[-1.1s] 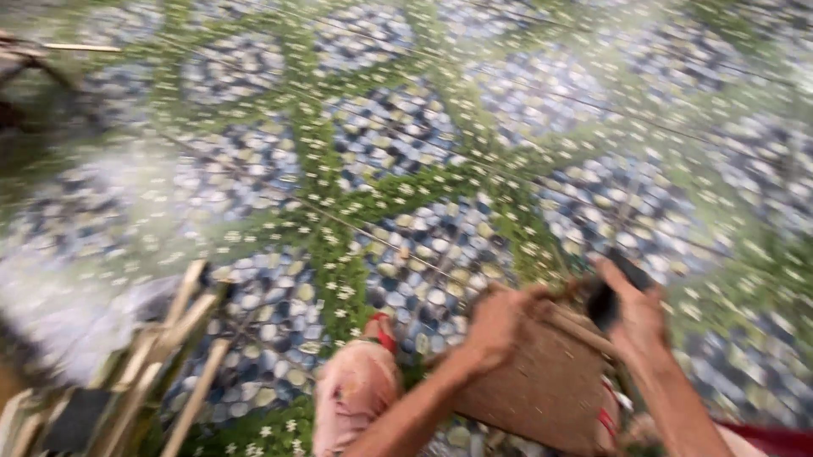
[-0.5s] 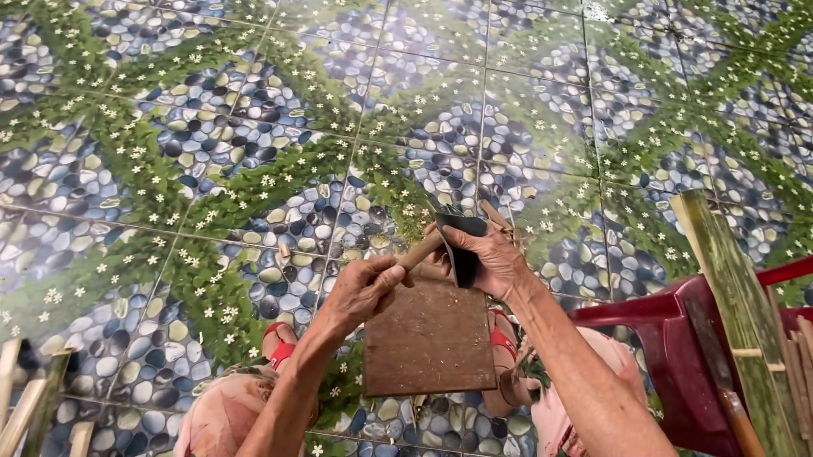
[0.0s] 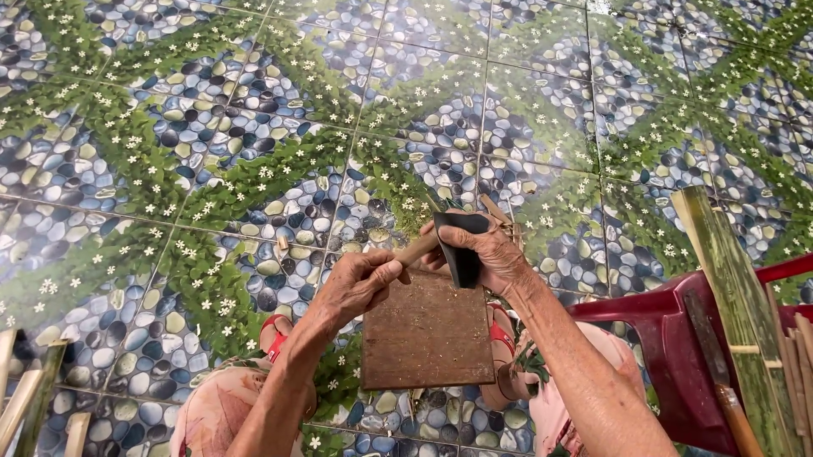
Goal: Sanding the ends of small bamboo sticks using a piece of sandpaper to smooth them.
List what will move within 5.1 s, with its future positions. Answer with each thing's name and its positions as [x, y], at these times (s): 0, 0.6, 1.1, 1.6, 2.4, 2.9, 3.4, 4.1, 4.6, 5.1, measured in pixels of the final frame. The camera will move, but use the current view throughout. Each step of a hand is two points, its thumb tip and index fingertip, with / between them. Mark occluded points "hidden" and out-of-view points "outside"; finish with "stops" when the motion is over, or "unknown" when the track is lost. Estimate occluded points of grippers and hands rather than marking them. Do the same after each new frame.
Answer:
black sandpaper piece: [461, 244] [453, 241] [448, 236] [451, 234] [395, 313] [394, 301] [412, 301] [402, 308] [401, 302] [402, 290]
small flat bamboo stick: [379, 274] [368, 289] [365, 292] [366, 292] [370, 272] [375, 266] [377, 268] [368, 281] [373, 275] [384, 255]
left hand: [399, 262]/[405, 281] [408, 261]/[407, 282] [407, 263]/[407, 275] [410, 259]/[411, 265] [337, 217]/[339, 200] [328, 213]/[344, 207] [324, 217]/[338, 201] [324, 213]/[321, 215] [343, 219]/[355, 216] [364, 230]/[325, 207]
right hand: [435, 229]/[425, 232] [431, 221]/[430, 229] [436, 217]/[439, 220] [451, 203]/[445, 209] [367, 306]/[370, 300] [386, 292]/[372, 287] [380, 287]/[384, 302] [370, 294]/[362, 306] [371, 291]/[371, 303] [385, 275]/[389, 282]

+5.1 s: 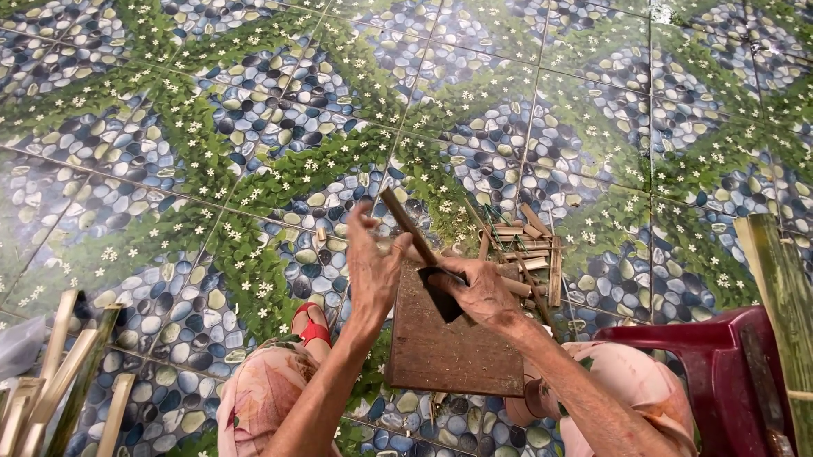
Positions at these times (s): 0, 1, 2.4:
black sandpaper piece: [442, 292] [506, 233] [497, 251]
small flat bamboo stick: [427, 255] [422, 251] [409, 279]
left hand: [410, 229]/[374, 203] [433, 248]/[433, 242] [446, 255]/[447, 272]
right hand: [426, 275]/[429, 283] [505, 214]/[494, 212] [474, 231]/[473, 233]

